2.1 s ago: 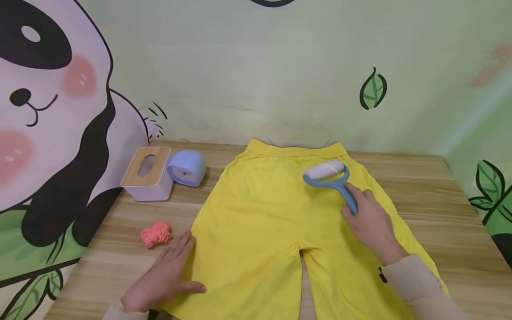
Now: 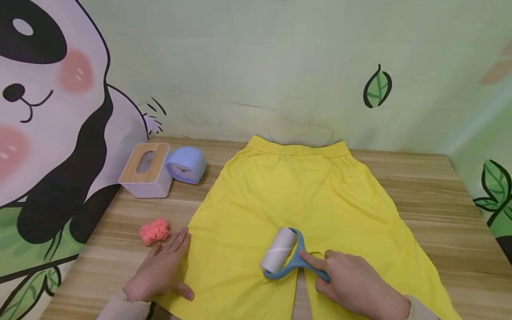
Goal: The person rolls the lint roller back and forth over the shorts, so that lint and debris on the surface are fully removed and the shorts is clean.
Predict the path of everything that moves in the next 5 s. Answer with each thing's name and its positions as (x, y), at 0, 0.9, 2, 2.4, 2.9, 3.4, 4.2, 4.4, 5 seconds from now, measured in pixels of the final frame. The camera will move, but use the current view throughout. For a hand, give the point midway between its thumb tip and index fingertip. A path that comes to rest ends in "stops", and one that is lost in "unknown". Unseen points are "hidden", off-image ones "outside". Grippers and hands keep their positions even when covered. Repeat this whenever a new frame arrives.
blue-handled lint roller: (290, 257) (253, 235) (232, 221) (252, 228) (280, 245) (266, 236) (242, 218) (235, 214) (241, 216)
right hand: (302, 257) (265, 237) (245, 222) (265, 228) (289, 244) (275, 235) (252, 220) (244, 214) (250, 218)

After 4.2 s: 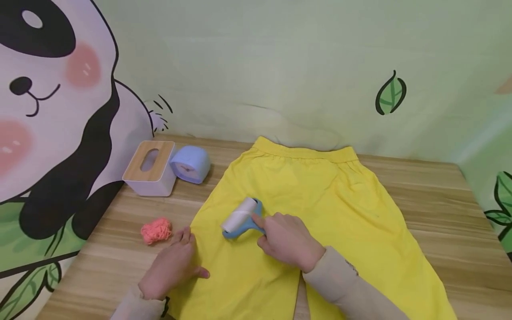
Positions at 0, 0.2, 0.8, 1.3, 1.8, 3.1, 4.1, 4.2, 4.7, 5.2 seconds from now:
blue-handled lint roller: (246, 220) (239, 216) (245, 219) (274, 239) (294, 239) (245, 203) (269, 222) (278, 229) (283, 230) (252, 205)
left hand: (203, 247) (202, 247) (201, 246) (202, 246) (205, 243) (209, 247) (217, 239) (219, 238) stops
right hand: (256, 223) (248, 217) (254, 221) (284, 239) (305, 241) (254, 204) (277, 222) (285, 227) (289, 227) (259, 202)

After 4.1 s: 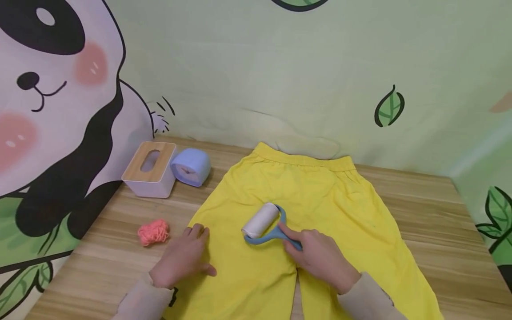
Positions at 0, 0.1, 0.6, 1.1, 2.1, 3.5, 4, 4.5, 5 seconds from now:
blue-handled lint roller: (268, 227) (277, 234) (282, 235) (252, 209) (236, 190) (303, 222) (286, 205) (269, 188) (257, 174)
left hand: (214, 243) (216, 242) (218, 244) (219, 244) (218, 245) (222, 242) stops
right hand: (276, 227) (284, 232) (288, 233) (259, 207) (244, 189) (305, 217) (295, 209) (278, 193) (262, 179)

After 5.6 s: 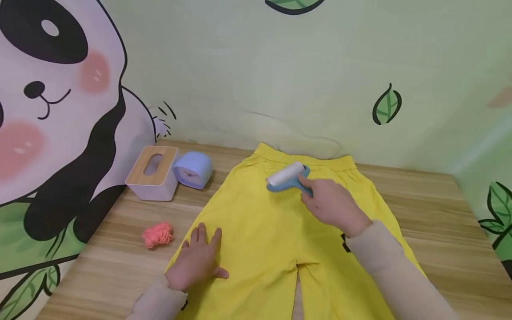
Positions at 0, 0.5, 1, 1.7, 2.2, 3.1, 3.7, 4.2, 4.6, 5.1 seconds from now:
blue-handled lint roller: (290, 180) (316, 231) (290, 188) (278, 166) (331, 228) (305, 186) (327, 201) (351, 215) (345, 199) (386, 238)
left hand: (225, 244) (252, 257) stops
right hand: (293, 184) (318, 231) (292, 192) (280, 171) (331, 230) (306, 190) (331, 205) (352, 216) (347, 201) (385, 237)

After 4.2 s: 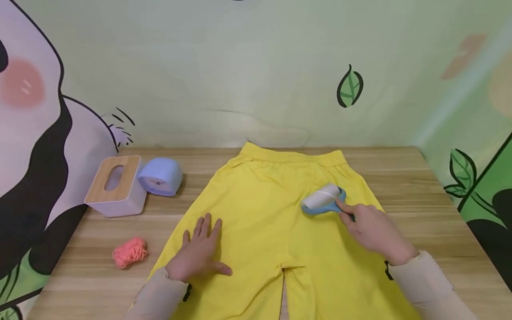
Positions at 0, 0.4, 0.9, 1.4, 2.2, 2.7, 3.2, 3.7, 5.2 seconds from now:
blue-handled lint roller: (326, 203) (319, 187) (361, 220) (372, 227) (339, 184) (325, 164) (326, 155) (312, 201) (431, 259)
right hand: (327, 203) (322, 189) (360, 219) (369, 224) (339, 183) (324, 167) (326, 157) (318, 199) (431, 255)

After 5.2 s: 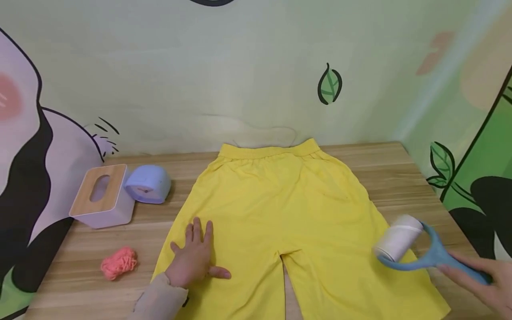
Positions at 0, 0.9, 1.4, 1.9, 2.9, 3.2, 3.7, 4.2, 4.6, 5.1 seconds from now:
blue-handled lint roller: (416, 250) (322, 244) (384, 291) (402, 275) (316, 214) (336, 227) (388, 265) (419, 280) (313, 229) (289, 249)
right hand: (415, 246) (331, 246) (391, 296) (401, 263) (322, 212) (342, 226) (392, 263) (425, 272) (324, 232) (299, 247)

